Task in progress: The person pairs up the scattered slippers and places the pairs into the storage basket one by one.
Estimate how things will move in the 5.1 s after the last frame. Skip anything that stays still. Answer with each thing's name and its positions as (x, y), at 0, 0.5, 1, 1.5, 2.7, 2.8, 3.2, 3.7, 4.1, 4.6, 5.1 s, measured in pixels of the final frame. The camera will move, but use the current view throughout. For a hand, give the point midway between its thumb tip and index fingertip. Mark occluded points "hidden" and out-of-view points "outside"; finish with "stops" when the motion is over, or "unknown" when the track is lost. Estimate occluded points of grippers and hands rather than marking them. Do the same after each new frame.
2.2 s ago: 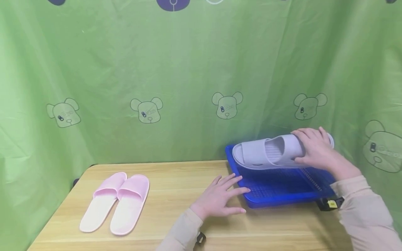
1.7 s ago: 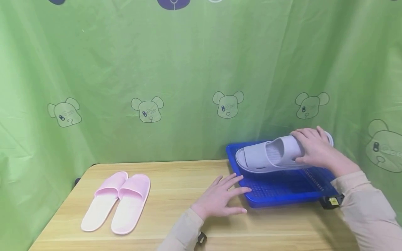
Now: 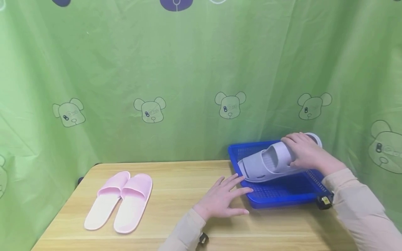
right hand: (294, 151) (294, 150) (290, 151) (283, 149) (282, 142) (282, 142) (282, 141) (283, 141) stops

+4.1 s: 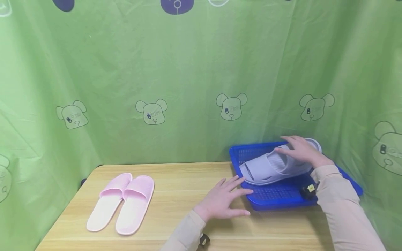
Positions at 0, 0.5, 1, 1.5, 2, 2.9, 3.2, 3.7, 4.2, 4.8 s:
right hand: (287, 142) (288, 143) (288, 142) (288, 143) (288, 144) (288, 144) (288, 142) (292, 136) (294, 133) (292, 131)

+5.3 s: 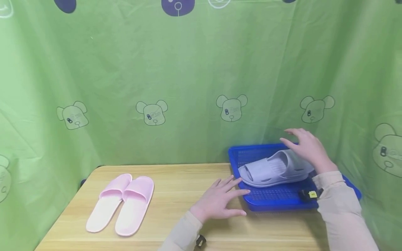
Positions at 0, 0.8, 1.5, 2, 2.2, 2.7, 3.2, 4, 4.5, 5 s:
left hand: (257, 200) (243, 197) (215, 186) (202, 182) (198, 181) (188, 177) (172, 173) (148, 171) (135, 172) (128, 171)
right hand: (291, 134) (280, 142) (264, 152) (256, 158) (251, 161) (241, 167) (229, 172) (209, 184) (198, 190) (185, 194)

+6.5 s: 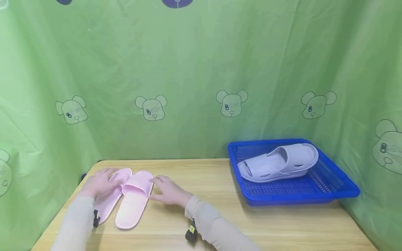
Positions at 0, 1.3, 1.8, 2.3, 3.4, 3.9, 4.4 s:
pink slipper: (135, 199) (134, 198) (134, 198) (135, 200) (137, 196) (139, 193) (142, 193)
left hand: (132, 172) (134, 176) (132, 180) (130, 183) (132, 176) (131, 173) (130, 172)
right hand: (160, 186) (149, 182) (148, 180) (147, 179) (150, 175) (152, 172) (156, 171)

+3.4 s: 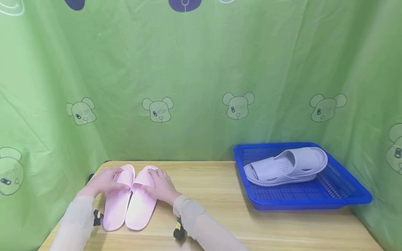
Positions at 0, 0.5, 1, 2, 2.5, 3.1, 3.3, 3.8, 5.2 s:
pink slipper: (119, 197) (121, 194) (122, 193) (124, 188) (127, 186) (128, 182) (127, 182) (129, 182) (132, 177)
pink slipper: (143, 197) (145, 194) (148, 193) (156, 189) (160, 186) (165, 182) (166, 180) (170, 175) (174, 169)
left hand: (138, 177) (137, 174) (136, 173) (131, 168) (130, 168) (129, 167) (127, 167) (129, 167) (133, 165)
right hand: (156, 177) (158, 174) (161, 173) (171, 169) (177, 167) (182, 165) (185, 163) (190, 160) (196, 157)

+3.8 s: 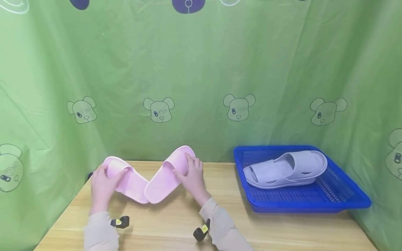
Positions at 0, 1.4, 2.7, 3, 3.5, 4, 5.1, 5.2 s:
pink slipper: (128, 181) (132, 176) (134, 176) (134, 176) (138, 176) (140, 175) (145, 175) (145, 175)
left hand: (129, 167) (133, 165) (135, 164) (135, 163) (140, 163) (143, 163) (147, 165) (148, 166)

